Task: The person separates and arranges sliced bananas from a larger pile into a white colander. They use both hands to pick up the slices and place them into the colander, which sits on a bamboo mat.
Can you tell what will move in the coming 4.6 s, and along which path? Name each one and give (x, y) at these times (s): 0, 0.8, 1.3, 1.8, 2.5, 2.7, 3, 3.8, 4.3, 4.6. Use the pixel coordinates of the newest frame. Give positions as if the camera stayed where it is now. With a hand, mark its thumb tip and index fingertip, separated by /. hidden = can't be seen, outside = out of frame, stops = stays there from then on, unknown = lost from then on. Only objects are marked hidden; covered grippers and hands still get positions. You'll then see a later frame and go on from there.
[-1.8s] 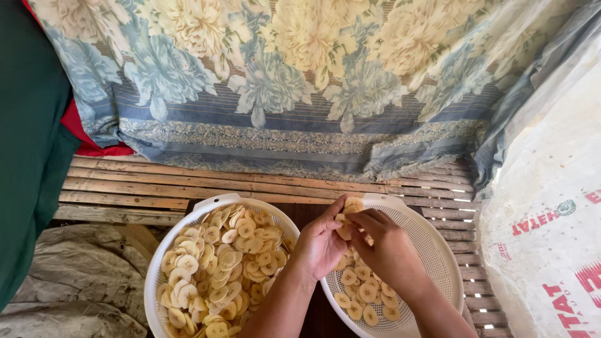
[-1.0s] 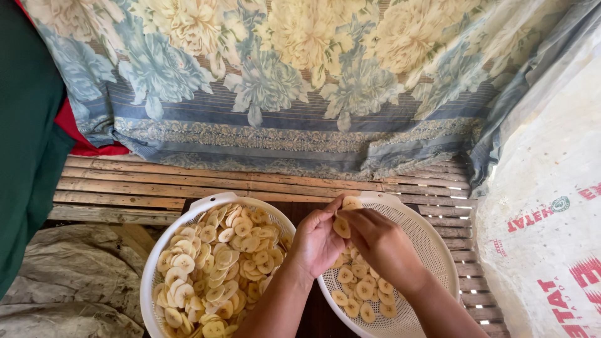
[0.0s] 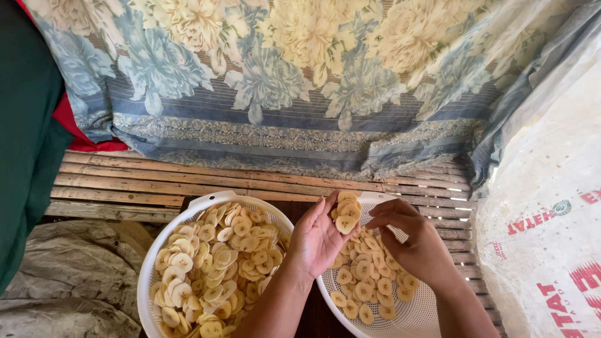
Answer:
handful of banana slices: (347, 212) (350, 211) (353, 206) (347, 205) (352, 209) (351, 209) (351, 208) (356, 220) (361, 227) (360, 231)
left hand: (320, 199)/(343, 191) (330, 203)/(348, 191) (348, 220)/(348, 190) (336, 212)/(339, 188) (346, 216)/(344, 190) (346, 215)/(345, 190) (349, 218)/(349, 196) (352, 220)/(356, 202) (357, 225)/(365, 214) (355, 222)/(365, 218)
right hand: (378, 229)/(366, 220) (359, 222)/(354, 211) (357, 229)/(356, 212) (379, 223)/(375, 208) (384, 215)/(378, 199) (387, 216)/(382, 203) (361, 225)/(355, 209) (370, 223)/(366, 209) (371, 222)/(371, 202) (371, 221)/(368, 211)

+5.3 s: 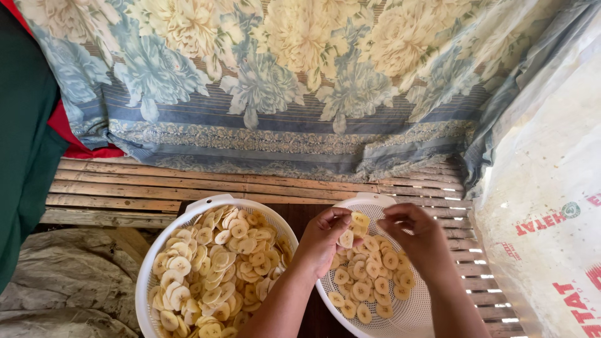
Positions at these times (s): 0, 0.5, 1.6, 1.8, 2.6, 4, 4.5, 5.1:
handful of banana slices: (354, 228) (346, 216) (345, 211) (346, 206) (351, 207) (359, 224) (357, 219) hidden
left hand: (348, 217)/(355, 217) (339, 219)/(343, 201) (331, 209)/(336, 189) (333, 214)/(336, 191) (332, 215)/(340, 191) (352, 225)/(348, 199) (353, 220)/(344, 192) (236, 204)/(235, 197)
right hand: (381, 223)/(383, 215) (375, 231)/(378, 220) (348, 232)/(351, 215) (342, 232)/(345, 214) (353, 230)/(347, 214) (369, 217)/(367, 211) (374, 222)/(375, 212) (401, 219)/(392, 218)

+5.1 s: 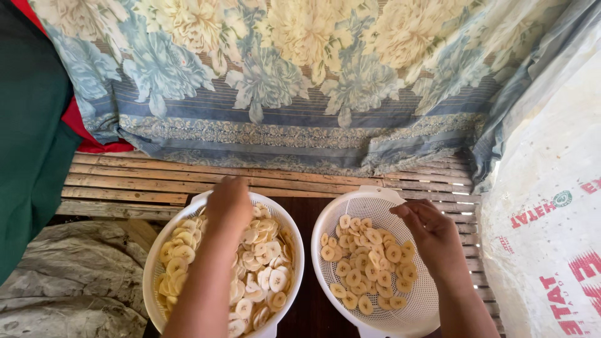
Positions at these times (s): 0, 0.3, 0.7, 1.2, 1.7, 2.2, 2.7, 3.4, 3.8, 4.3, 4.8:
handful of banana slices: (242, 214) (242, 214) (251, 211) (250, 210) (261, 202) (346, 207) (337, 202) (341, 198) (336, 203) (333, 199) (332, 193)
left hand: (240, 194)/(240, 188) (241, 211)/(230, 201) (257, 219)/(252, 201) (253, 207)/(253, 196) (263, 192)/(271, 186) (356, 203)/(356, 196) (349, 202)/(348, 193) (345, 199)/(346, 192) (343, 198)/(345, 189) (339, 195)/(340, 188) (337, 191)/(339, 182)
right hand: (402, 210)/(393, 209) (392, 217)/(384, 214) (389, 220)/(383, 219) (393, 221)/(386, 221) (359, 228)/(352, 217) (366, 217)/(364, 198) (364, 212)/(361, 195) (375, 215)/(366, 198) (388, 208)/(380, 196) (359, 218)/(352, 204) (361, 212)/(359, 202)

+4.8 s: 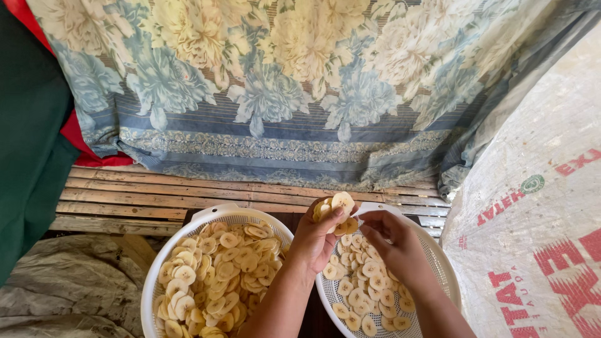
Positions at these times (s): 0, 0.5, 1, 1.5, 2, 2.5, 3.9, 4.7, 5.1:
handful of banana slices: (336, 211) (339, 216) (337, 214) (348, 223) (345, 216) (346, 218) (339, 219) (336, 212) (346, 220)
left hand: (340, 209)/(342, 200) (343, 213)/(346, 205) (342, 213)/(346, 204) (364, 233)/(362, 217) (353, 220)/(353, 207) (358, 227)/(353, 208) (352, 224)/(350, 214) (348, 221)/(346, 199) (344, 217)/(353, 200)
right hand: (364, 231)/(362, 221) (378, 228)/(374, 218) (355, 244)/(351, 234) (368, 219)/(373, 212) (386, 222)/(380, 213) (389, 224)/(385, 216) (386, 227)/(380, 222) (371, 215)/(369, 203) (360, 226)/(358, 209)

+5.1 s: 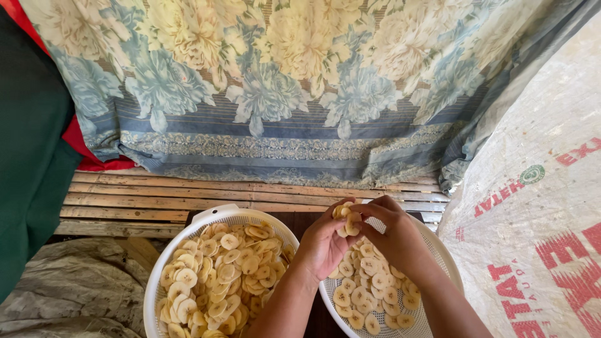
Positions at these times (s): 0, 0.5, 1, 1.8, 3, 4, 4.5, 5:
handful of banana slices: (347, 220) (335, 209) (339, 212) (342, 212) (346, 214) (353, 222) (359, 229) (345, 224)
left hand: (344, 217)/(353, 200) (340, 215)/(338, 193) (338, 211)/(339, 199) (346, 216)/(345, 200) (353, 221)/(355, 207) (361, 225)/(361, 213) (353, 218)/(365, 219) (343, 214)/(350, 216)
right hand: (360, 226)/(358, 209) (387, 221)/(384, 213) (345, 233)/(347, 217) (356, 223)/(358, 212) (364, 213)/(370, 208) (376, 225)/(375, 218) (371, 230)/(369, 212) (391, 233)/(392, 229)

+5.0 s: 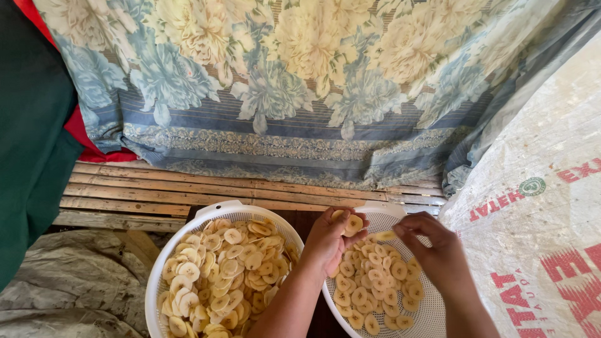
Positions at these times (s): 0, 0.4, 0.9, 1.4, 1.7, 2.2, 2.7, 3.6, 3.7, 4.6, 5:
handful of banana slices: (349, 223) (349, 223) (354, 218) (356, 215) (363, 223) (367, 223) (363, 222) (360, 226) (358, 221) (367, 225) (364, 222)
left hand: (347, 213)/(354, 215) (357, 219)/(354, 210) (344, 214)/(354, 202) (343, 209)/(358, 206) (352, 214)/(364, 217) (354, 214)/(366, 216) (354, 214)/(361, 214) (355, 215)/(364, 209) (350, 213)/(358, 200) (365, 229)/(360, 200) (357, 219)/(355, 199)
right hand: (396, 233)/(397, 229) (366, 235)/(368, 224) (377, 222)/(378, 213) (381, 222)/(376, 213) (375, 222)/(374, 205) (383, 219)/(382, 211) (377, 226)/(378, 217) (393, 224)/(387, 214) (397, 225)/(393, 215) (380, 229)/(373, 216) (391, 228)/(385, 214)

